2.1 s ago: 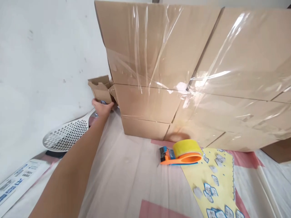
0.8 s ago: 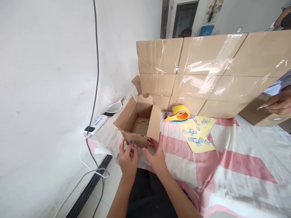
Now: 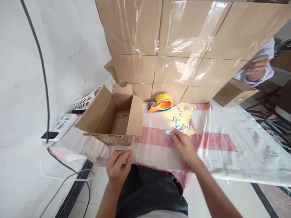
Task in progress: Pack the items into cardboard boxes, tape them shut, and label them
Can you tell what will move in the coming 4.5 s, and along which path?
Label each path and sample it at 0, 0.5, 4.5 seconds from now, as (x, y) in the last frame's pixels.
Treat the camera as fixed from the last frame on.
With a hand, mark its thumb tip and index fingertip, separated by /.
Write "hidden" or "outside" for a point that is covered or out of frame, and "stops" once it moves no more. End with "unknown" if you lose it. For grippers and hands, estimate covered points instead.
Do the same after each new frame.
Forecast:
small brown cardboard box: (114, 118) (114, 118) (131, 116)
small blue and white label sticker: (169, 133) (174, 110) hidden
left hand: (129, 152)/(131, 152) (107, 148)/(107, 149) (106, 107)/(89, 99)
right hand: (170, 132)/(173, 140) (173, 113)/(179, 114) unknown

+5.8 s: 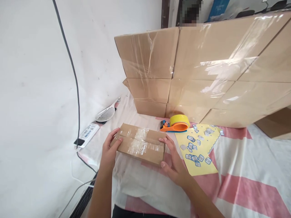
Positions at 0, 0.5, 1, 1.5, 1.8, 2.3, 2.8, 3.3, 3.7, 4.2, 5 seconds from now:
orange tape dispenser with yellow roll: (176, 124) (176, 124) (176, 124) (176, 124) (176, 124) (178, 126) (202, 156) (201, 151) (198, 150) (204, 155) (196, 160)
strip of clear tape: hidden hidden hidden hidden hidden hidden hidden hidden hidden (193, 176) (193, 183)
left hand: (121, 137)/(119, 130) (136, 148)/(138, 142) (140, 154)/(143, 143) (140, 152)/(142, 144) (139, 153)/(141, 143) (139, 154)/(141, 143) (180, 174)/(182, 168) (193, 164)/(191, 163) (192, 166)/(185, 173) (198, 182)/(188, 183) (191, 183)/(188, 189)
right hand: (161, 162)/(162, 141) (161, 160)/(157, 144) (161, 166)/(156, 148) (173, 151)/(174, 134) (178, 134)/(179, 125) (177, 121)/(178, 127) (208, 159)/(199, 150) (193, 152)/(195, 155) (192, 149)/(195, 155) (204, 145)/(204, 151) (198, 141)/(193, 144)

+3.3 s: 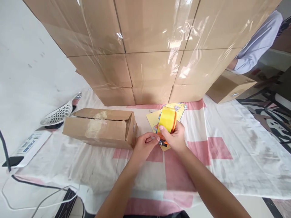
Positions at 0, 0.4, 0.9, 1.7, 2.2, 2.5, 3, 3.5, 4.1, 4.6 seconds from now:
small brown cardboard box: (101, 128) (101, 128) (101, 128) (101, 128) (101, 128) (101, 128) (101, 128) (101, 128) (101, 128) (103, 137)
orange tape dispenser with yellow roll: (166, 124) (164, 124) (169, 125) (164, 133) (203, 115) (183, 118) (143, 111) (136, 106) stops
strip of clear tape: hidden hidden (160, 148) (160, 154) (131, 163) (120, 170) hidden hidden (66, 119) (93, 119)
left hand: (161, 137)/(160, 138) (158, 139)/(155, 148) (163, 152)/(158, 156) (159, 155)/(158, 162) (130, 166)/(129, 172) (121, 171)/(120, 175) (101, 168)/(103, 170) (94, 166)/(98, 168) (36, 162)/(37, 168) (94, 140)/(100, 130)
right hand: (158, 126)/(161, 128) (157, 123)/(161, 129) (166, 116)/(168, 123) (163, 115)/(160, 120) (218, 103)/(207, 105) (183, 107)/(182, 108) (136, 102)/(139, 103) (118, 96)/(122, 103) (69, 115)/(80, 125) (98, 113)/(102, 117)

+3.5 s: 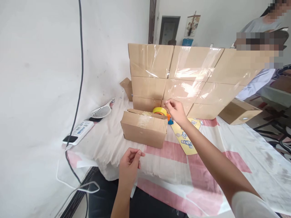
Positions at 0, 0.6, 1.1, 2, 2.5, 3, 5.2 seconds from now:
small brown cardboard box: (144, 128) (144, 128) (145, 130) (144, 127) (151, 124) (141, 126) (140, 126)
small blue and white label sticker: hidden hidden hidden hidden hidden (170, 133) (163, 132)
strip of clear tape: hidden (151, 109) (145, 115) (148, 117) stops
left hand: (141, 149)/(139, 153) (115, 134)/(109, 140) (144, 129)/(148, 124) (150, 125)/(150, 118) (156, 131)/(155, 128) (126, 118)/(125, 112) (127, 119)/(127, 115)
right hand: (164, 103)/(163, 108) (155, 106)/(156, 113) (146, 113)/(149, 115) (194, 127)/(193, 129) (185, 134)/(183, 134) (171, 132)/(170, 134) (163, 136)/(160, 126)

